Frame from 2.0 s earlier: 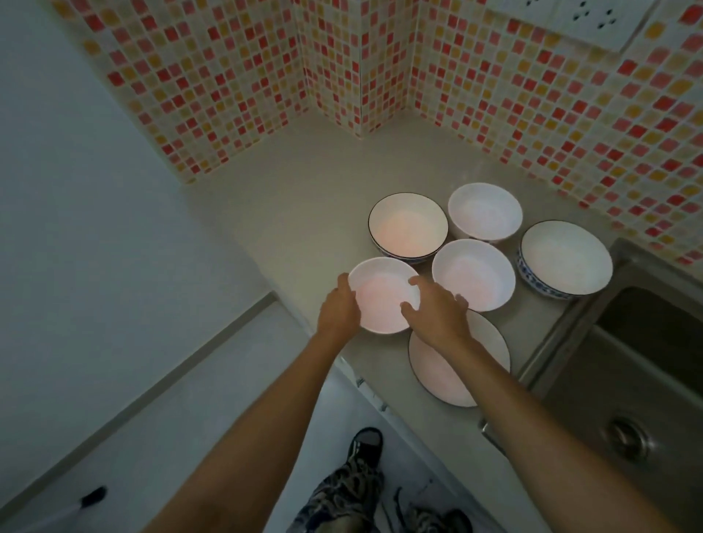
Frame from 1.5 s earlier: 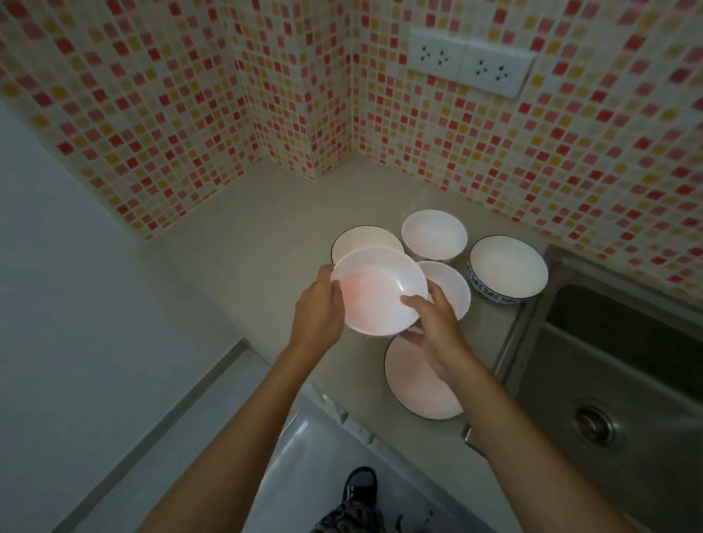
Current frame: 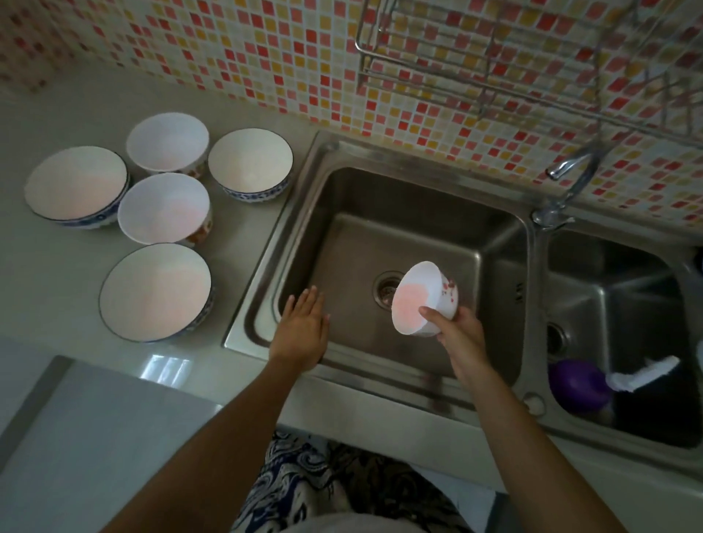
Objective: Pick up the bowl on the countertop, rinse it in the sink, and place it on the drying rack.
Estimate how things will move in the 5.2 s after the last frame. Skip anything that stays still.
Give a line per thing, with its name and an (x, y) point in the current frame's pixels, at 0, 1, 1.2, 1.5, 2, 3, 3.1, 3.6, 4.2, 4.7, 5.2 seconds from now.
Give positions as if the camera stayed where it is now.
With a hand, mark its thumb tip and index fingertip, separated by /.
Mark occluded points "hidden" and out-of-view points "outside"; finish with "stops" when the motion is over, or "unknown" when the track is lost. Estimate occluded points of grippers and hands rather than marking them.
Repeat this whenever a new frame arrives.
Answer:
white bowl with bear and flower print: (424, 299) (408, 296) (426, 267) (467, 215) (595, 119) (550, 45) (547, 50) (552, 54) (560, 46) stops
left hand: (326, 313)/(321, 290) (325, 308)/(321, 284) (335, 287)/(336, 255) (403, 163)/(406, 111) (490, 77)/(494, 6) (501, 76)/(498, 3) (502, 75)/(499, 4) (522, 59)/(506, 4) (568, 54)/(556, 7) (191, 108)/(179, 83) (109, 208)/(110, 200)
right hand: (418, 307)/(439, 298) (404, 338)/(420, 290) (410, 299)/(454, 260) (512, 226)/(524, 219) (699, 110)/(666, 129) (559, 95)/outside (557, 99)/outside (579, 59)/(628, 4) (592, 36)/outside (276, 134)/(283, 106) (186, 215)/(214, 232)

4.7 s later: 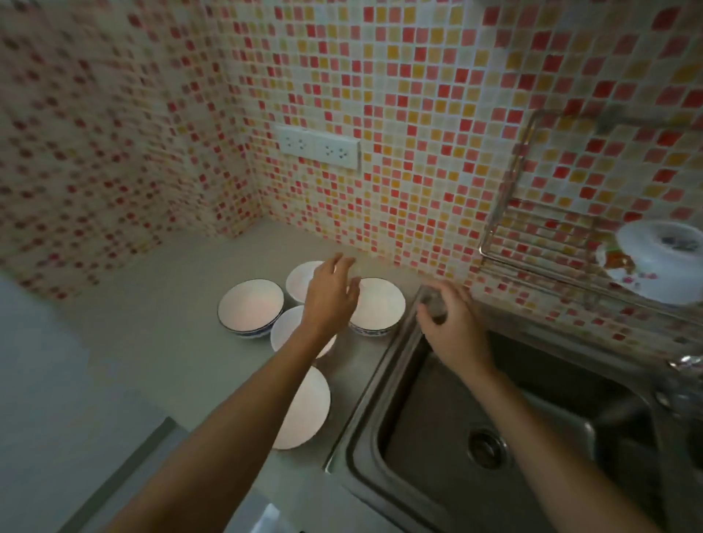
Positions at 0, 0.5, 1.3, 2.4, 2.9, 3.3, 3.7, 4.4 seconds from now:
white bowl with cartoon characters: (290, 331) (309, 335) (358, 315) (537, 488) (530, 472) (536, 471) (512, 471) (545, 475)
left hand: (357, 277)/(352, 259) (270, 327)/(271, 320) (320, 313)/(321, 293) (458, 485)/(444, 469) (445, 484)/(432, 453) (449, 488)/(432, 451) (450, 486)/(434, 448) (452, 483)/(435, 442)
right hand: (417, 304)/(424, 285) (320, 340)/(335, 356) (370, 337)/(372, 331) (550, 532)/(538, 532) (526, 510)/(542, 500) (523, 513)/(557, 493) (524, 527)/(550, 476) (524, 487)/(565, 484)

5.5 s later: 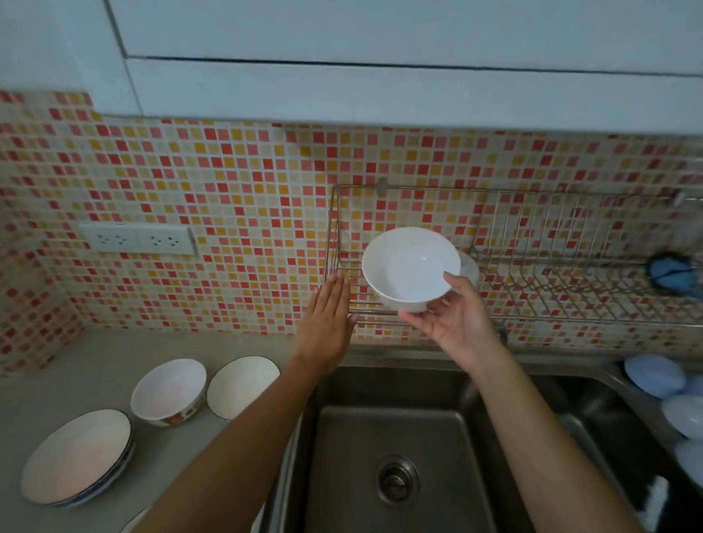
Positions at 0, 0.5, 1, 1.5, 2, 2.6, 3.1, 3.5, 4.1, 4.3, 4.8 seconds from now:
white bowl with cartoon characters: (411, 268) (373, 268) stops
white bowl with cartoon characters: (169, 392) (169, 392) (169, 392) (169, 392) (169, 392) (169, 392) (174, 390) (176, 366) (326, 403) (389, 430) (456, 486)
left hand: (359, 312)/(346, 277) (360, 313)/(346, 279) (363, 314)/(347, 279) (368, 311)/(347, 275) (386, 299)/(366, 270) (174, 397)/(162, 368) (138, 392)/(130, 373) (133, 363)/(138, 357) (287, 380)/(294, 375) (350, 433)/(356, 415) outside/(343, 508)
right hand: (436, 278)/(428, 276) (373, 300)/(384, 246) (373, 303)/(373, 254) (385, 281)/(395, 245) (424, 291)/(452, 264) (231, 424)/(239, 396) (187, 391)/(203, 374) (189, 364)/(203, 348) (341, 431)/(341, 413) (406, 456)/(405, 442) (467, 506)/(468, 499)

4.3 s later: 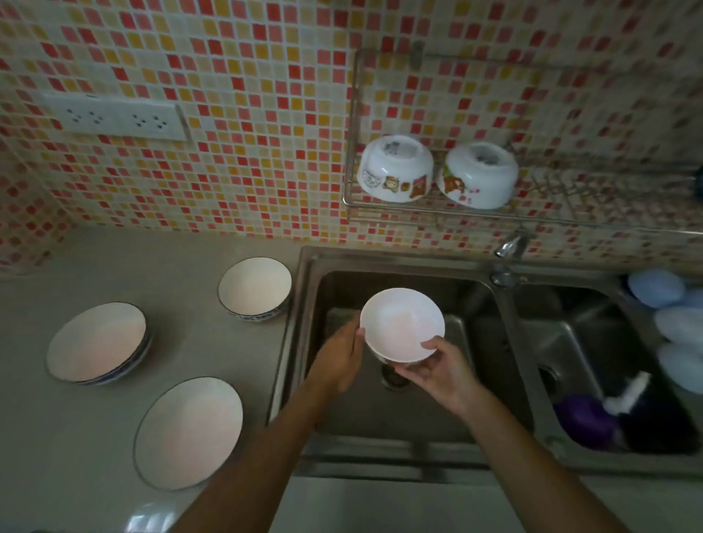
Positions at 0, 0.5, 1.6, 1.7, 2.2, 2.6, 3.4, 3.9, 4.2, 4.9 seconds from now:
white bowl with cartoon characters: (402, 325) (458, 373) (425, 378) (423, 378) (427, 332) (467, 266) (535, 141) (489, 155) (479, 166) (482, 158)
left hand: (366, 326)/(370, 311) (379, 409)/(353, 388) (360, 407)/(344, 388) (360, 407)/(346, 387) (377, 328)/(356, 305) (431, 209)/(422, 168) (453, 204)/(434, 168) (455, 203)/(436, 165) (458, 204)/(436, 167) (491, 181)/(489, 142)
right hand: (419, 348)/(417, 336) (468, 388)/(468, 383) (448, 417)/(441, 374) (445, 425)/(438, 375) (456, 324)/(453, 329) (518, 254)/(500, 266) (551, 143)/(575, 124) (489, 195)/(498, 134) (485, 198)/(492, 136) (486, 176)/(508, 139)

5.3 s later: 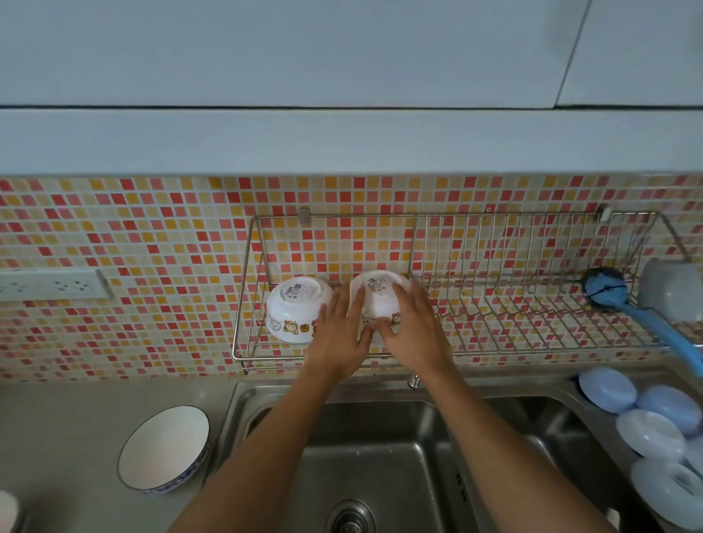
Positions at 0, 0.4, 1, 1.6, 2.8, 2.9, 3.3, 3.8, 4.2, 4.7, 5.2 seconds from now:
blue floral patterned bowl: outside outside outside outside outside outside outside outside outside outside (321, 476)
left hand: (375, 320)/(361, 283) (327, 314)/(310, 285) outside/(55, 514) outside outside outside outside outside outside outside (245, 469)/(240, 429)
right hand: (376, 318)/(392, 278) (376, 317)/(394, 278) (202, 531)/(198, 493) outside outside outside outside outside outside outside (351, 508)/(346, 477)

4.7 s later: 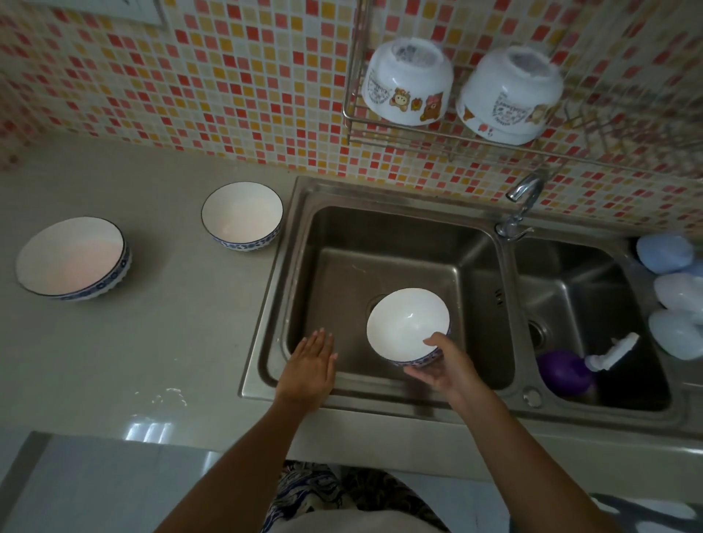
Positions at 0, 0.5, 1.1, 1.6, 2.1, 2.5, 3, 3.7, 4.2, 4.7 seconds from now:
blue floral patterned bowl: (408, 326) (433, 246) (493, 50) (475, 10) (409, 73) (396, 90) (414, 86) (408, 90) stops
left hand: (335, 352)/(329, 330) (352, 233)/(343, 199) (396, 132)/(382, 81) (394, 134)/(381, 80) (397, 131)/(381, 79) (398, 131)/(382, 81) (445, 108)/(438, 57) (452, 101)/(429, 50) (440, 111)/(425, 55) (435, 105)/(405, 64)
right hand: (420, 342)/(424, 335) (465, 274)/(454, 254) (530, 70)/(533, 52) (464, 52)/outside (424, 114)/(450, 17) (424, 129)/(424, 50) (483, 104)/(504, 51) (497, 122)/(551, 68) (498, 130)/(515, 99) (494, 138)/(523, 100)

